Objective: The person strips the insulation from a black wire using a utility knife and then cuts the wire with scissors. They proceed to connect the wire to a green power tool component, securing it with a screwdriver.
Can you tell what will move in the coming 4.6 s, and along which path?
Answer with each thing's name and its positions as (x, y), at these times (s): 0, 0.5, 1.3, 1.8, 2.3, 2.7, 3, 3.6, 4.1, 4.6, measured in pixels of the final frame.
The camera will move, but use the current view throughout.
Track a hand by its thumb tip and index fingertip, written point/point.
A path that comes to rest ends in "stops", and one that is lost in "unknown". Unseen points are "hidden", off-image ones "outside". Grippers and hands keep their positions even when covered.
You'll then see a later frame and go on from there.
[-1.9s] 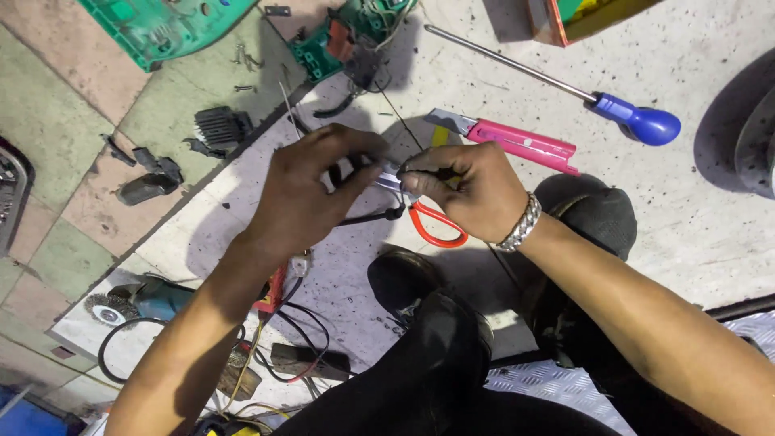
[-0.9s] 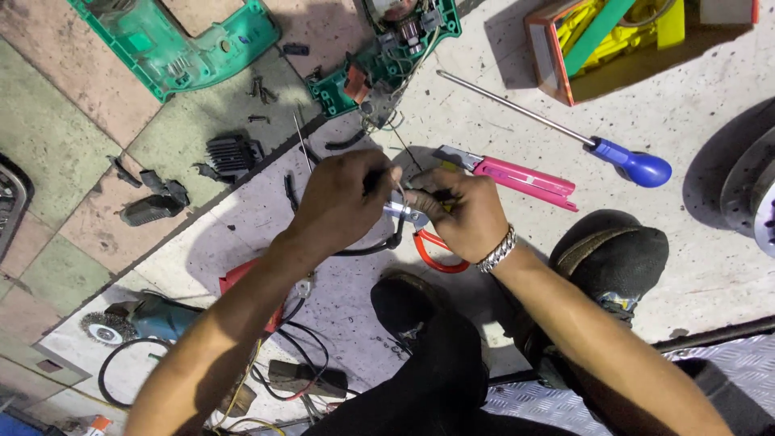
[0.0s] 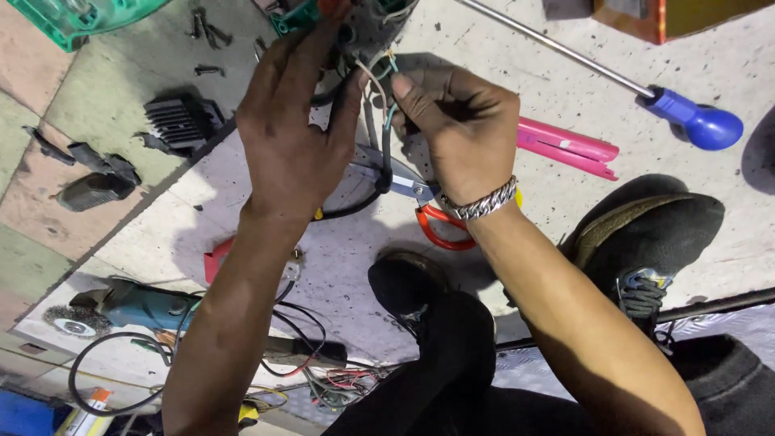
black power cord with stripped wires: (383, 185) (381, 187) (384, 197) (383, 205) (383, 208) (387, 207) (389, 207) (384, 189) (383, 185) (380, 182)
opened green power tool with motor and switch: (357, 10) (357, 15) (362, 12) (358, 12) (358, 12) (358, 12) (358, 12) (375, 2) stops
left hand: (360, 72)/(334, 21) (365, 77)/(340, 27) (349, 90)/(338, 39) (372, 122)/(373, 116) (378, 128)/(381, 105) (387, 132)/(381, 120) (388, 133)/(382, 121) (373, 73)/(346, 0) (379, 87)/(345, 8) (377, 85)/(351, 15)
right hand: (397, 87)/(400, 76) (394, 86)/(397, 78) (403, 117)/(410, 112) (400, 138)/(405, 129) (404, 143)/(410, 134) (401, 147)/(409, 131) (403, 143)/(407, 130) (405, 92)/(407, 84) (398, 91)/(401, 88) (404, 81)/(401, 60)

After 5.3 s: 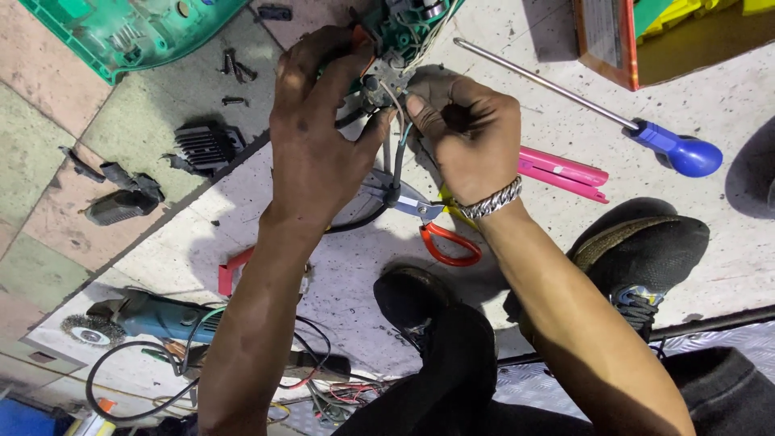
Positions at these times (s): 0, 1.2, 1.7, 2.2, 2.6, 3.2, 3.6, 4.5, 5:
black power cord with stripped wires: (391, 196) (391, 201) (391, 198) (392, 199) (390, 204) (393, 225) (387, 228) (387, 231) (384, 235)
opened green power tool with motor and switch: (395, 31) (399, 36) (370, 43) (384, 47) (381, 28) stops
left hand: (393, 108)/(373, 53) (387, 118)/(373, 64) (373, 82)/(356, 26) (354, 78)/(351, 25) (382, 119)/(379, 106) (360, 172)/(367, 152) (372, 183)/(368, 155) (369, 192)/(372, 178) (375, 173)/(374, 177)
right hand: (414, 107)/(412, 94) (410, 114)/(411, 98) (419, 117)/(418, 104) (410, 120)/(411, 111) (406, 138)/(411, 127) (399, 177)/(390, 165) (397, 181)/(398, 169) (401, 191)/(400, 178) (395, 186)/(395, 185)

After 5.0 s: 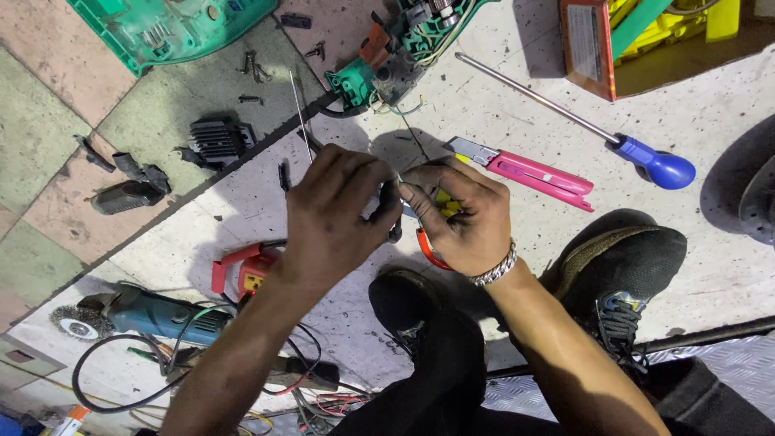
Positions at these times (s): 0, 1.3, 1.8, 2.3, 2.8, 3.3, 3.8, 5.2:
yellow and blue screwdriver: (306, 140) (306, 140) (306, 140) (122, 223) (248, 112) (242, 113) (277, 76) (256, 61)
left hand: (391, 174)/(391, 176) (390, 153)/(396, 152) (337, 219)/(307, 225) (37, 254)/(31, 224) (179, 119)/(146, 89) (168, 112)/(142, 85) (236, 77)/(135, 11) (271, 39)/outside
right hand: (407, 187)/(408, 186) (407, 168)/(411, 160) (429, 180)/(432, 181) (391, 173)/(406, 167) (394, 171)/(404, 164) (392, 169)/(405, 162) (390, 169)/(399, 164) (386, 170)/(397, 161)

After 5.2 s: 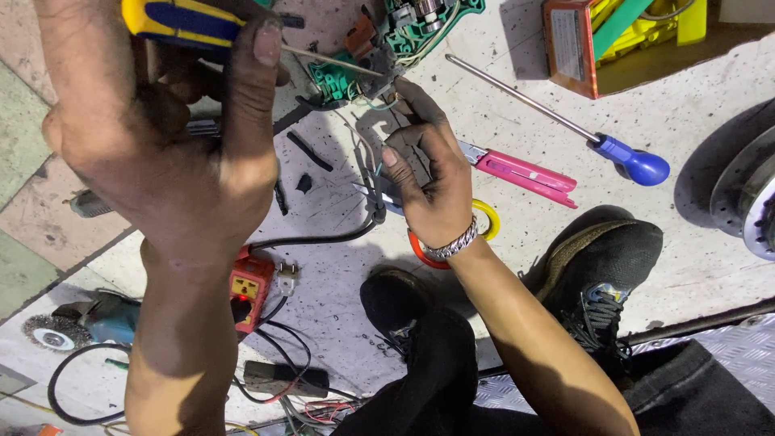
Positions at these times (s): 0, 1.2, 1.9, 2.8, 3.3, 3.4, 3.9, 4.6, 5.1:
black power cord with stripped wires: (377, 214) (377, 214) (380, 184) stops
yellow and blue screwdriver: (254, 36) (222, 24) (316, 74) (332, 72) (333, 70) (333, 70) (334, 71) (336, 74) (336, 80)
left hand: (272, 12)/outside outside (386, 92)/(368, 29) (381, 87)/(372, 29) (381, 87)/(373, 31) (380, 87)/(372, 31) (381, 89)/(374, 30) (384, 91)/(378, 28) (385, 94)/(378, 29)
right hand: (380, 156)/(390, 148) (384, 149)/(394, 142) (401, 102)/(403, 100) (401, 100)/(404, 91) (400, 114)/(402, 98) (402, 112)/(402, 94) (400, 95)/(404, 89) (400, 100)/(402, 88) (407, 111)/(411, 95)

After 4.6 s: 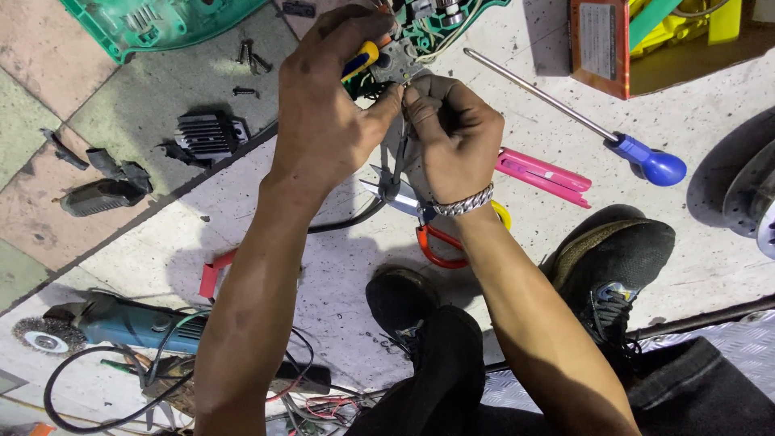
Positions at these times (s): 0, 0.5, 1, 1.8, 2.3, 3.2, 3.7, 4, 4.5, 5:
black power cord with stripped wires: (387, 191) (389, 190) (373, 234) (370, 253) (362, 259) stops
opened green power tool with motor and switch: (417, 31) (417, 28) (397, 33) stops
yellow and blue screwdriver: (344, 73) (342, 79) (315, 215) (203, 211) (302, 236) (309, 253) (289, 243) (288, 237) (325, 247) (289, 245)
left hand: (395, 91)/(392, 26) (396, 94)/(393, 28) (372, 199)/(365, 181) (233, 167)/(230, 171) (347, 221)/(344, 217) (348, 222)/(344, 219) (335, 222)/(336, 225) (336, 230)/(333, 231) (350, 218)/(347, 212) (333, 224)/(337, 228)
right hand: (410, 100)/(412, 88) (417, 112)/(422, 95) (385, 191)/(392, 186) (384, 211)/(388, 208) (363, 228)/(367, 221) (363, 227)/(372, 240) (360, 227)/(372, 244) (361, 230)/(365, 237) (364, 233)/(374, 250) (360, 235)/(374, 251)

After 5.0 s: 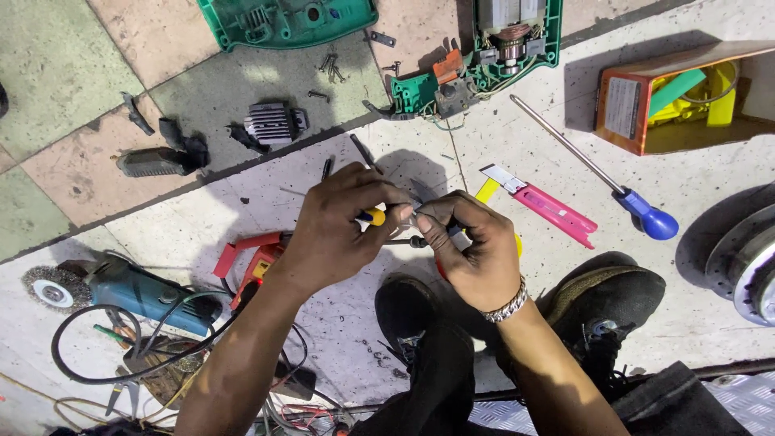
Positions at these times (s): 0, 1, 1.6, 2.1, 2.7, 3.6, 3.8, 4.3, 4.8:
black power cord with stripped wires: (417, 241) (414, 236) (430, 229) (432, 196) (429, 193) stops
yellow and blue screwdriver: (361, 214) (353, 215) (409, 200) (421, 109) stops
left hand: (402, 202)/(407, 206) (410, 213)/(406, 205) (433, 187)/(432, 187) (463, 113)/(460, 63) (447, 121)/(453, 79) (448, 119)/(451, 80) (447, 121)/(449, 87) (449, 120)/(455, 82) (447, 118)/(453, 81)
right hand: (421, 218)/(429, 235) (420, 216)/(423, 216) (438, 204)/(440, 202) (473, 134)/(474, 130) (464, 130)/(471, 124) (463, 127)/(465, 115) (463, 124)/(466, 114) (459, 124)/(470, 119) (465, 121)/(462, 114)

